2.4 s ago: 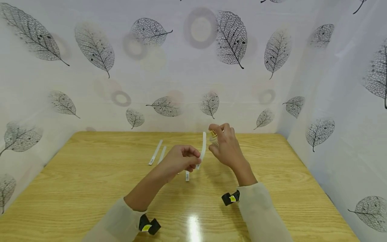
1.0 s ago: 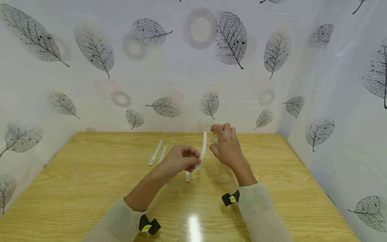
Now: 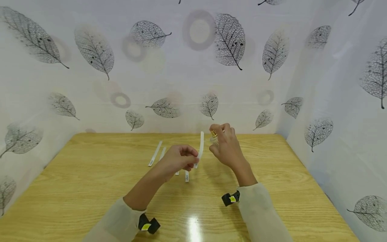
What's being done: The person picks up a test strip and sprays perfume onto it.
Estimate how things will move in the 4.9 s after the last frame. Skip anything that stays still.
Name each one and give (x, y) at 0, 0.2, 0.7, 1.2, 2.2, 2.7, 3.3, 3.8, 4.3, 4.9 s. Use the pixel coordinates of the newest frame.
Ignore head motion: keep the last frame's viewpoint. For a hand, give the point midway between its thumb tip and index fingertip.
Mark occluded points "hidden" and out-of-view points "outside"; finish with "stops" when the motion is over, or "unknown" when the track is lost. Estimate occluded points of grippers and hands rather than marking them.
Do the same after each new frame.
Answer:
white paper test strip: (201, 149) (199, 148) (187, 145) (179, 149) (170, 167) (168, 168) (166, 180) stops
white paper test strip: (177, 173) (177, 173) (177, 173) (177, 173) (177, 173) (177, 173) (177, 173) (177, 173) (177, 173) (184, 161)
left hand: (198, 158) (196, 157) (185, 154) (175, 158) (165, 176) (163, 178) (168, 173) (176, 169) stops

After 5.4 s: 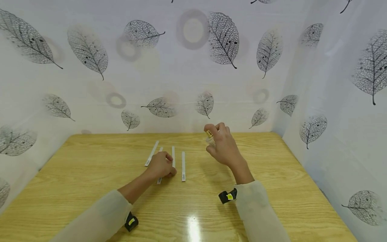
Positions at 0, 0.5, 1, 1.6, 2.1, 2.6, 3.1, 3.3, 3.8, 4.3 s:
white paper test strip: (174, 159) (175, 158) (176, 150) (183, 143) (191, 142) (198, 144) stops
left hand: (174, 168) (174, 168) (173, 160) (179, 153) (187, 153) (193, 155) stops

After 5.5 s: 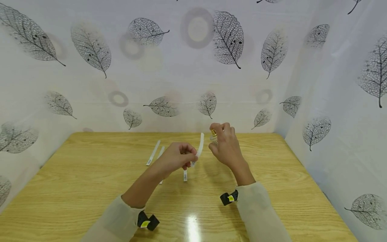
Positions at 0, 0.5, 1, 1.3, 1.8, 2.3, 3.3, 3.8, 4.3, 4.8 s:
white paper test strip: (201, 148) (191, 145) (181, 147) (178, 149) (177, 152) (175, 152) (174, 147) stops
left hand: (197, 157) (189, 153) (180, 153) (177, 154) (175, 157) (172, 158) (179, 159) (180, 163) (184, 172) (186, 178)

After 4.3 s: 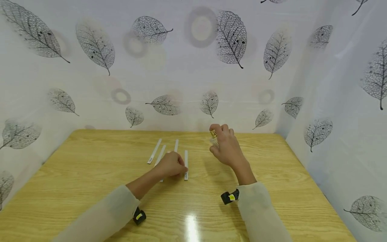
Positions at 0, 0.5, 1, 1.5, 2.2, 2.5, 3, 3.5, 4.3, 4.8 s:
white paper test strip: (186, 165) (186, 165) (190, 163) (190, 164) (193, 154) (194, 148) (198, 144) (201, 143) stops
left hand: (185, 170) (187, 177) (187, 176) (187, 174) (188, 162) (189, 156) (193, 153) (195, 153) stops

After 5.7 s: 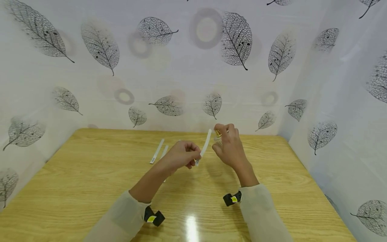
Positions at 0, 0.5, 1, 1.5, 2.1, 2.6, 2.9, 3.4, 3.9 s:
white paper test strip: (206, 145) (206, 145) (205, 147) (204, 144) (192, 144) (189, 145) (189, 147) (188, 149) hidden
left hand: (201, 154) (201, 155) (201, 155) (198, 154) (189, 152) (186, 153) (186, 155) (185, 158) unknown

